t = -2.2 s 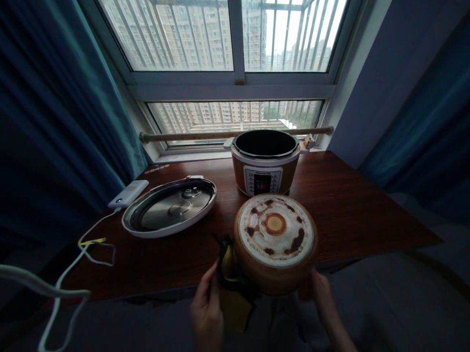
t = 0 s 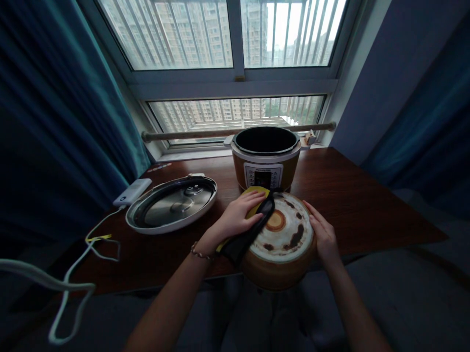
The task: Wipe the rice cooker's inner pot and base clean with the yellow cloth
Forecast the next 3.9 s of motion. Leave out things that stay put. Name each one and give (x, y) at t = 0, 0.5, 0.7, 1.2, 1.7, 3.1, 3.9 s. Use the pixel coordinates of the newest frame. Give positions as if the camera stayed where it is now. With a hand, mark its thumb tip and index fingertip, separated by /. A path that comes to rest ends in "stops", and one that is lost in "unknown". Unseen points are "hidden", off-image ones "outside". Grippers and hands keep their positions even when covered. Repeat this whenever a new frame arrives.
yellow cloth with dark backing: (250, 223) (263, 255) (265, 269) (268, 266) (269, 267) (318, 236) (271, 260)
left hand: (264, 216)/(269, 198) (278, 289)/(293, 269) (278, 310)/(292, 288) (284, 302)/(289, 277) (234, 242)/(225, 221) (240, 233)/(235, 215) (238, 234)/(234, 215)

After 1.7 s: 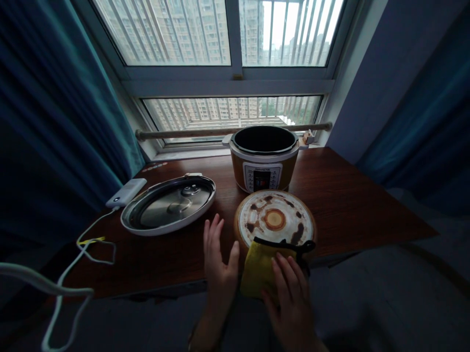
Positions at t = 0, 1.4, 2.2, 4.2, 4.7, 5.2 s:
yellow cloth with dark backing: (270, 266) (317, 234) (273, 260) (278, 252) (300, 280) (309, 279)
left hand: (235, 242)/(226, 221) (240, 233)/(235, 215) stops
right hand: (266, 288)/(271, 262) (312, 215)/(304, 211) (269, 230)/(259, 220) (253, 274)/(260, 250) (300, 281)/(311, 260) (297, 249)/(300, 227)

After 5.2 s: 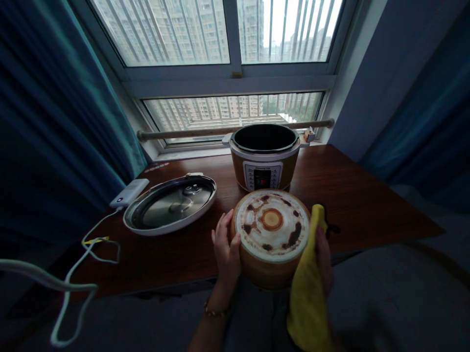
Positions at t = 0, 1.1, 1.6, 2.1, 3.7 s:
yellow cloth with dark backing: (310, 279) (265, 249) (230, 229) (230, 225) (229, 263)
left hand: (238, 232)/(234, 214) (267, 279)/(274, 265) (224, 220)/(227, 212) (231, 212)/(235, 207) (230, 257)/(231, 251)
right hand: (297, 249)/(300, 226) (310, 219)/(305, 209) stops

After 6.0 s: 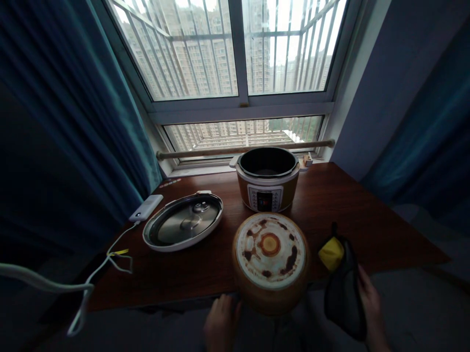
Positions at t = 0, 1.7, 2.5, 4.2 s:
gold inner pot: (271, 262) (346, 240) (370, 228) (368, 229)
yellow cloth with dark backing: hidden (434, 244) (366, 204) (301, 165)
left hand: (237, 301)/(234, 304) (284, 287)/(286, 290) (360, 250)/(361, 253) (232, 163)/(230, 165)

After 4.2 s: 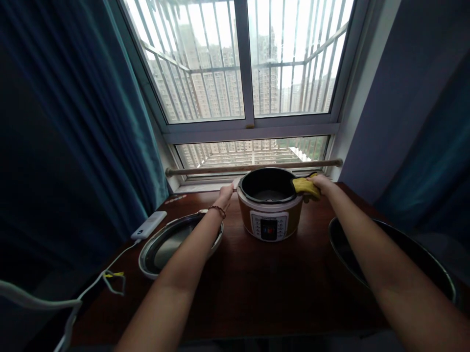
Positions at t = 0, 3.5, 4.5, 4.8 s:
yellow cloth with dark backing: (306, 187) (271, 259) (289, 267) (298, 250)
rice cooker base: (270, 203) (263, 244) stops
left hand: (235, 183)/(234, 185) (219, 203)/(225, 215) stops
right hand: (302, 177)/(302, 180) (253, 241)/(251, 241) (276, 250)/(283, 261) (285, 234)/(295, 247)

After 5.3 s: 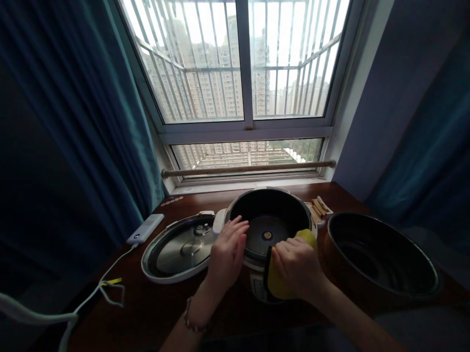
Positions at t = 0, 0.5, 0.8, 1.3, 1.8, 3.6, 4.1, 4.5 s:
yellow cloth with dark backing: (289, 266) (291, 265) (304, 247) (305, 236) (307, 224) hidden (300, 253) hidden
left hand: (243, 236)/(252, 227) (262, 250)/(261, 263) stops
right hand: (276, 248)/(279, 260) (278, 252)/(282, 261) (295, 235)/(297, 244) (296, 229)/(300, 221) (306, 224)/(300, 212) unknown

